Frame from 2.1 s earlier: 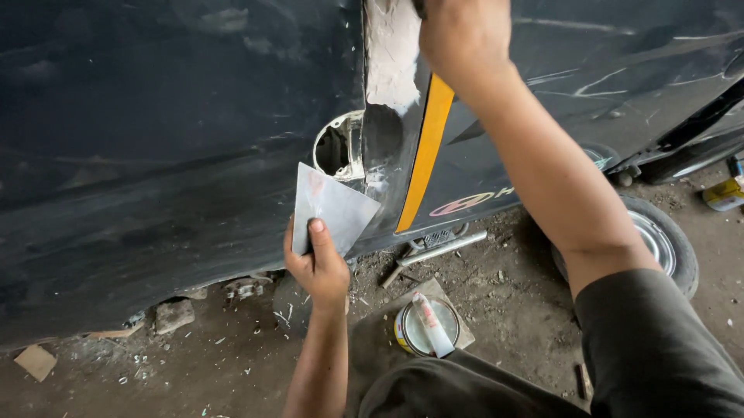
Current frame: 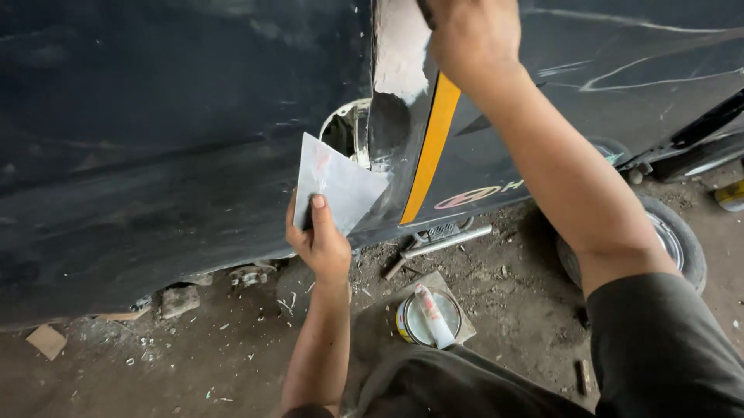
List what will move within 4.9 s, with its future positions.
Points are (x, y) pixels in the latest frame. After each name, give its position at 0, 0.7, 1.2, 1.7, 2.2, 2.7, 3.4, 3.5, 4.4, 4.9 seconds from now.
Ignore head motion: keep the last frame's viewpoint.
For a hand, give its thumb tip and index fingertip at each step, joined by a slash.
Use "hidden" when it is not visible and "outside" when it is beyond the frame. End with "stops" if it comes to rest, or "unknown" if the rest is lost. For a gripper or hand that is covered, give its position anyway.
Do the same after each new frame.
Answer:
wide metal putty scraper with a reddish stain: (334, 185) (346, 177) (311, 196) (326, 199) (344, 199) (350, 183) (273, 198) (277, 202) (317, 186) (340, 179)
metal filler spreader with a dark grip: (424, 12) (420, 172) (436, 115) outside outside (393, 187) (437, 69) outside (424, 9) (398, 185)
left hand: (315, 198)/(314, 183) (323, 184)/(324, 169) (302, 214)/(294, 196) (313, 214)/(305, 197) (334, 213)/(331, 198) (330, 185)/(333, 175) (260, 216)/(261, 203) (266, 221)/(272, 215) (302, 197)/(304, 185) (323, 185)/(322, 171)
right hand: (438, 30)/(418, 4) (435, 188)/(401, 169) (462, 149)/(431, 108) outside outside (426, 202)/(389, 164) (454, 91)/(421, 53) (466, 26)/outside (434, 42)/outside (419, 201)/(386, 174)

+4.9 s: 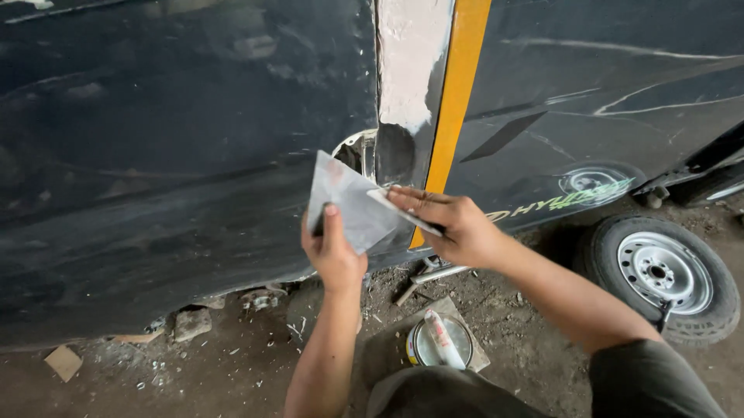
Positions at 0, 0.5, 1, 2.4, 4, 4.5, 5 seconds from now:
wide metal putty scraper with a reddish stain: (346, 203) (343, 208) (306, 223) (336, 213) (309, 225) (318, 227) (330, 221)
metal filler spreader with a dark grip: (403, 210) (397, 229) hidden (404, 185) hidden hidden (447, 22)
left hand: (329, 209)/(328, 195) (332, 223)/(331, 210) (292, 240)/(290, 224) (319, 222)/(314, 201) (296, 238)/(300, 228) (304, 238)/(305, 222) (315, 233)/(312, 217)
right hand: (424, 226)/(392, 200) (414, 242)/(384, 228) unknown

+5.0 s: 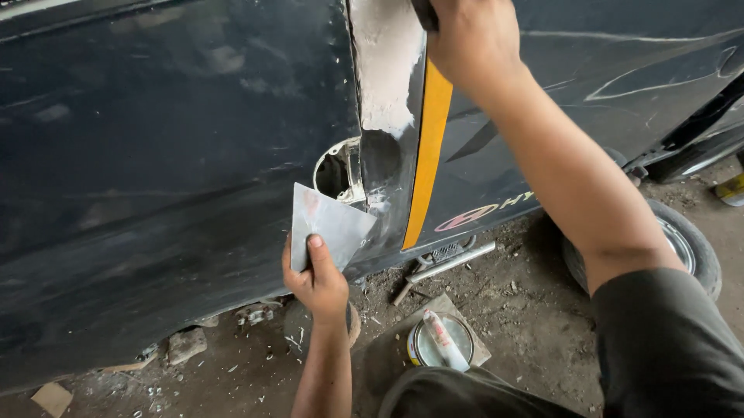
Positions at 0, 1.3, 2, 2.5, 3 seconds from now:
metal filler spreader with a dark grip: (423, 14) (419, 40) (403, 20) hidden hidden
left hand: (313, 239)/(308, 224) (309, 236)/(291, 225) (316, 233)/(307, 217) (319, 233)/(316, 217) (324, 233)/(318, 216)
right hand: (436, 26)/(428, 4) (422, 89)/(407, 42) (424, 50)/outside unknown

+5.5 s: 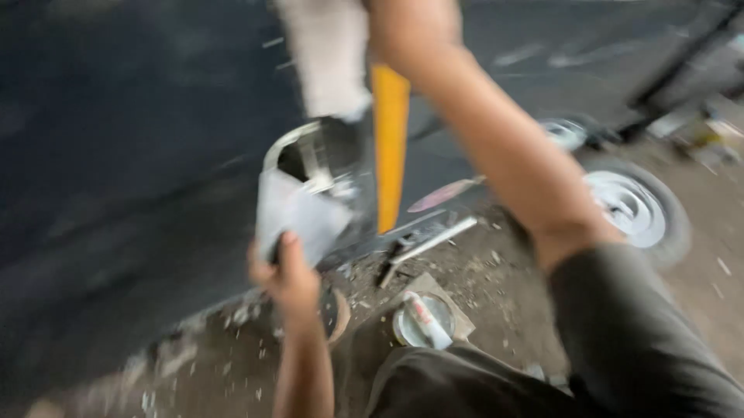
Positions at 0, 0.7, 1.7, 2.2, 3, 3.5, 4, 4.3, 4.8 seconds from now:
wide metal putty scraper with a reddish stain: (298, 217) (316, 220) (297, 234) (313, 230) (332, 264) (326, 283) (413, 386) (413, 405) (423, 401)
metal filler spreader with a dark grip: hidden (383, 207) (372, 99) (366, 46) (356, 216) (427, 287) (442, 395) (467, 414) outside
left hand: (290, 242)/(269, 233) (299, 222)/(298, 214) (285, 252)/(282, 232) (300, 243)/(295, 227) (308, 268)/(306, 256) (305, 305)/(293, 276) outside/(387, 377) outside/(395, 391) (415, 389)/(433, 372)
right hand: (380, 42)/(372, 19) (398, 236)/(368, 208) unknown

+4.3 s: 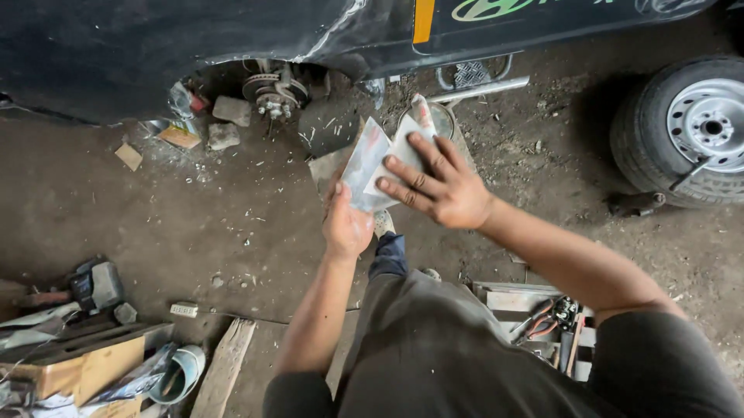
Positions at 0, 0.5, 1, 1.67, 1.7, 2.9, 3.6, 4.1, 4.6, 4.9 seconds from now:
wide metal putty scraper with a reddish stain: (366, 166) (380, 193) (399, 261) (388, 157) (393, 159) (303, 67) (315, 73) (324, 67) (328, 56) (351, 30)
metal filler spreader with a dark grip: (400, 163) (401, 248) (431, 228) (486, 168) (484, 165) outside outside outside outside outside
left hand: (342, 184)/(359, 154) (379, 180)/(399, 176) (407, 204)/(426, 222) (366, 155)/(365, 158) (369, 154)/(364, 162) (282, 70)/(294, 73) (293, 66)/(306, 67) (300, 58)/(317, 71) (302, 56)/(311, 56) (328, 32)/(338, 26)
right hand: (411, 191)/(382, 180) (416, 279)/(392, 272) (438, 224)/(444, 195) (490, 180)/(498, 171) (490, 176)/(495, 164) outside outside outside outside (379, 25)/outside

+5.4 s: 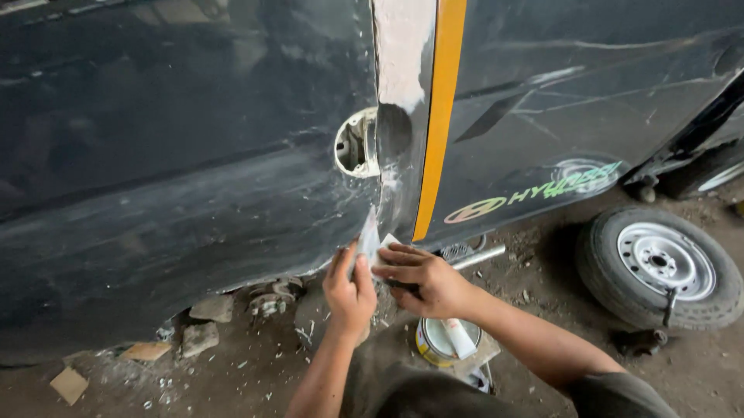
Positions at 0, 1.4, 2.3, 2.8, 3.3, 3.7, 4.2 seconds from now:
wide metal putty scraper with a reddish stain: (369, 240) (338, 298) (371, 372) (421, 383) outside outside outside
metal filler spreader with a dark grip: (392, 255) (413, 86) (456, 345) (454, 393) (438, 400) (423, 329) (409, 400)
left hand: (361, 256)/(358, 241) (332, 311)/(329, 294) (361, 405)/(323, 372) outside/(405, 380) (350, 407)/(368, 386) (400, 407)/(417, 410) (366, 390)/(380, 404)
right hand: (400, 293)/(377, 270) (414, 118)/(406, 98) (475, 376)/(450, 353) (479, 416)/(454, 415) outside/(442, 402) (433, 333)/(427, 313) (427, 397)/(426, 358)

